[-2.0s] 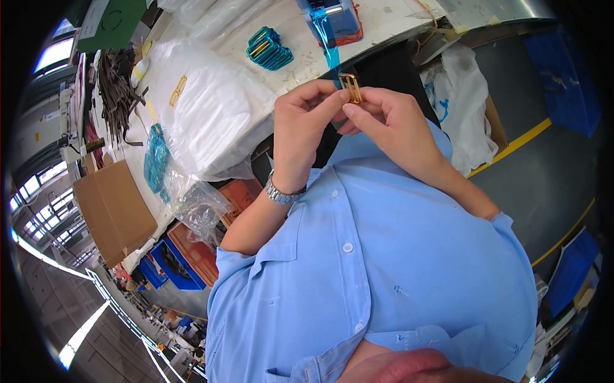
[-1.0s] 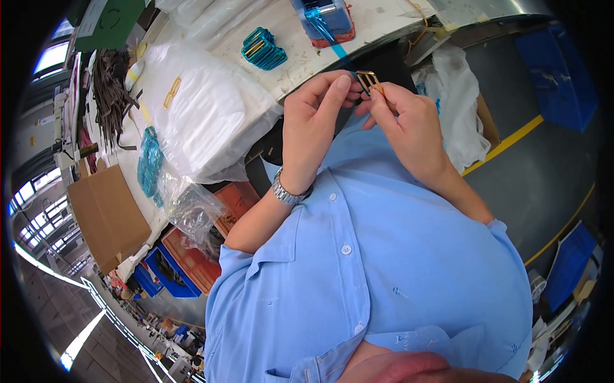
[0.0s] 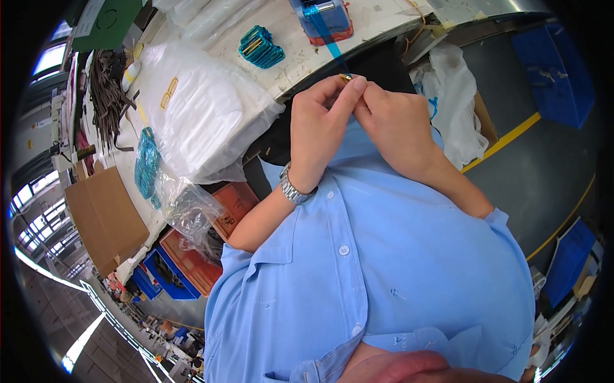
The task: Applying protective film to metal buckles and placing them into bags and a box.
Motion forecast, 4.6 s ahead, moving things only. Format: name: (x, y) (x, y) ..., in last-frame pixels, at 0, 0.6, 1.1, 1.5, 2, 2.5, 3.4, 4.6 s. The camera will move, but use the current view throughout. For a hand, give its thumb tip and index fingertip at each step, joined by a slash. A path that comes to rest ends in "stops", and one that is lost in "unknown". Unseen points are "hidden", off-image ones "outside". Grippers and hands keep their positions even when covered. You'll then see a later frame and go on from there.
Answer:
gold metal buckle: (347, 79) (329, 85) (325, 87) (281, 61) (311, 41) (311, 38) (305, 72) (317, 66)
strip of blue protective film: (338, 57) (329, 66) (332, 67) (334, 60) (338, 39) (386, 59) hidden hidden
left hand: (360, 84)/(362, 89) (341, 89)/(351, 89) (336, 88)/(349, 89) (290, 56)/(293, 47) (309, 41)/(312, 29) (314, 39)/(317, 29) (310, 65)/(319, 59) (316, 72)/(318, 72)
right hand: (352, 99)/(363, 95) (356, 70)/(351, 73) (328, 58)/(317, 66) (340, 48)/(327, 58) (342, 39)/(338, 50) (394, 61)/(390, 72) (434, 93)/(435, 93) outside/(342, 4)

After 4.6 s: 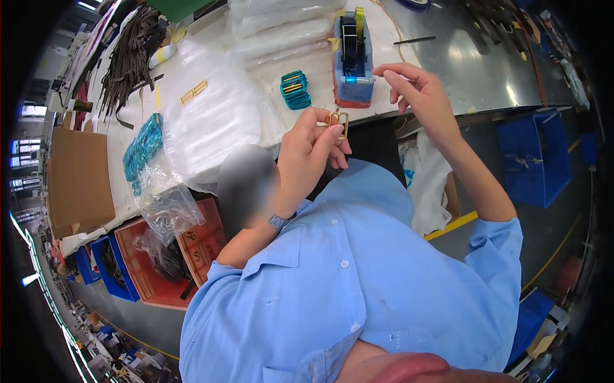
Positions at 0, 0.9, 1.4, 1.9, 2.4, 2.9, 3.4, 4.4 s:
gold metal buckle: (339, 124) (338, 104) (326, 128) (332, 121) (338, 125) (338, 122) (337, 122) (345, 108)
left hand: (337, 129)/(337, 129) (340, 106)/(336, 105) (321, 125)/(319, 123) (330, 120)/(329, 122) (335, 119)/(337, 120) (334, 116)/(335, 119) (331, 107)/(336, 114) (338, 120)/(338, 120)
right hand: (385, 78)/(373, 81) (345, 68)/(348, 68) (356, 116)/(350, 117) (346, 133)/(335, 129) (347, 135)/(334, 128) (346, 138)/(336, 126) (342, 137)/(342, 108) (343, 113)/(337, 107)

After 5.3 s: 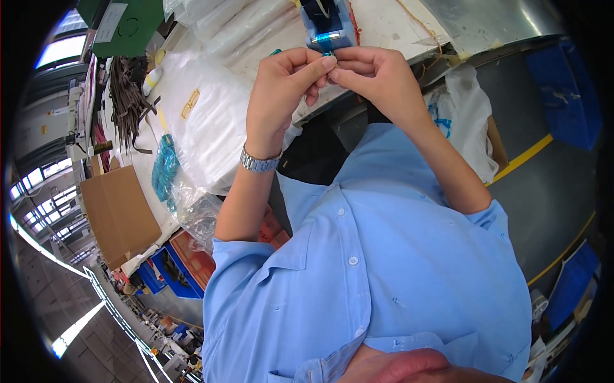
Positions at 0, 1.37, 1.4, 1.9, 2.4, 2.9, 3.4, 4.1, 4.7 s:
gold metal buckle: (328, 57) (327, 72) (327, 71) (328, 55) (332, 75) (335, 95) (331, 110) (297, 95) (299, 97)
left hand: (331, 61)/(332, 72) (323, 81)/(320, 72) (323, 80)/(320, 71) (322, 56)/(318, 53) (332, 95)/(331, 91) (276, 101)/(280, 91) (316, 116)/(315, 106) (295, 107)/(285, 91) (189, 99)/(188, 99)
right hand: (335, 72)/(329, 60) (339, 76)/(322, 75) (340, 72)/(323, 72) (334, 59)/(323, 54) (335, 112)/(324, 117) (341, 92)/(324, 98) (336, 106)/(325, 110) (311, 94)/(308, 104) (369, 58)/(357, 55)

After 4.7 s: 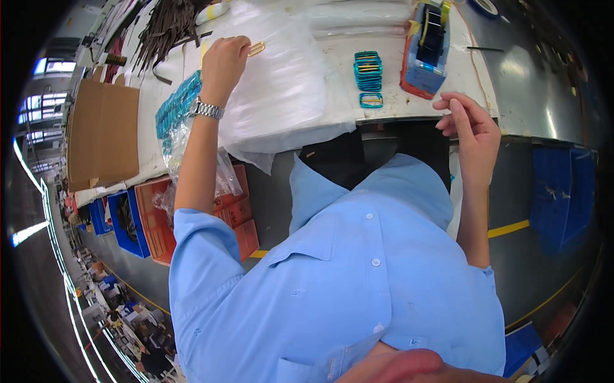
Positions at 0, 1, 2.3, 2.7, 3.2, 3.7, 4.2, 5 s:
gold metal buckle: (255, 49) (353, 63) (410, 118) (408, 118) (405, 123) (404, 115) (412, 106) (413, 106)
left hand: (249, 46)/(247, 46) (339, 62)/(345, 60) (413, 122)/(407, 116) (410, 116)/(406, 107) (407, 114)/(407, 116) (407, 98)/(406, 110) (405, 111)/(403, 114) (407, 111)/(407, 110)
right hand: (451, 102)/(440, 95) (431, 71)/(425, 69) (411, 133)/(403, 127) (413, 136)/(407, 126) (415, 146)/(407, 138) (406, 135)/(406, 98) (413, 118)/(408, 99) (422, 121)/(403, 124)

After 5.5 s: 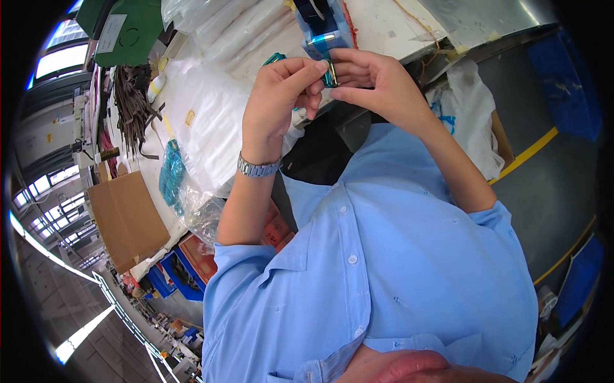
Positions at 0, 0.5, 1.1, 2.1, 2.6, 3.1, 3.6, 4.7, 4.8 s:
gold metal buckle: (329, 74) (323, 67) (328, 79) (346, 100) (340, 144) (302, 111) (296, 100) (299, 98) (294, 99)
left hand: (320, 60)/(322, 78) (306, 55)/(307, 67) (332, 95)/(327, 91) (345, 90)/(348, 106) (337, 132)/(336, 141) (304, 121)/(291, 104) (298, 108)/(283, 95) (289, 110)/(280, 108) (235, 110)/(230, 110)
right hand: (335, 93)/(328, 56) (326, 85)/(322, 58) (329, 93)/(326, 81) (352, 96)/(347, 99) (347, 128)/(345, 133) (316, 99)/(316, 107) (305, 90)/(313, 100) (321, 96)/(312, 74) (334, 92)/(324, 72)

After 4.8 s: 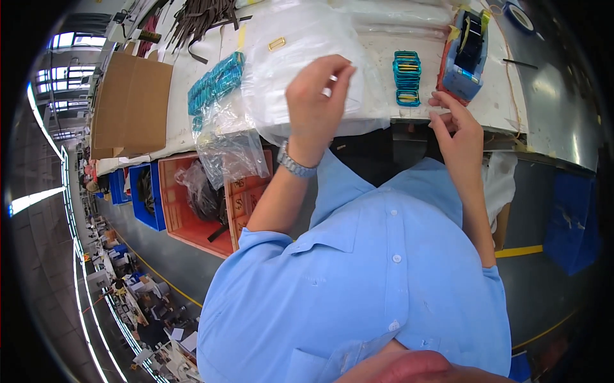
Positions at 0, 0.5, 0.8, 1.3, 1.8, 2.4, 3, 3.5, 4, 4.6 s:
gold metal buckle: (277, 44) (267, 32) (261, 26) (411, 83) (448, 116) (451, 118) (447, 112) hidden hidden hidden
strip of blue protective film: hidden hidden hidden (454, 66) (452, 113) (450, 110) (449, 107) (443, 114) hidden hidden
left hand: (348, 68)/(344, 65) (273, 45)/(271, 44) (261, 31)/(262, 32) (398, 80)/(401, 78) (444, 113)/(440, 115) (452, 110)/(446, 116) (447, 114)/(442, 113) (433, 116)/(433, 117) (433, 125)/(438, 125) (429, 152)/(431, 154)
right hand: (433, 115)/(435, 94) (482, 84)/(473, 81) (457, 69)/(454, 71) (460, 66)/(455, 66) (454, 133)/(443, 130) (448, 135)/(437, 126) (443, 130)/(435, 121) (452, 123)/(441, 121) (461, 151)/(452, 154) (482, 175)/(480, 169)

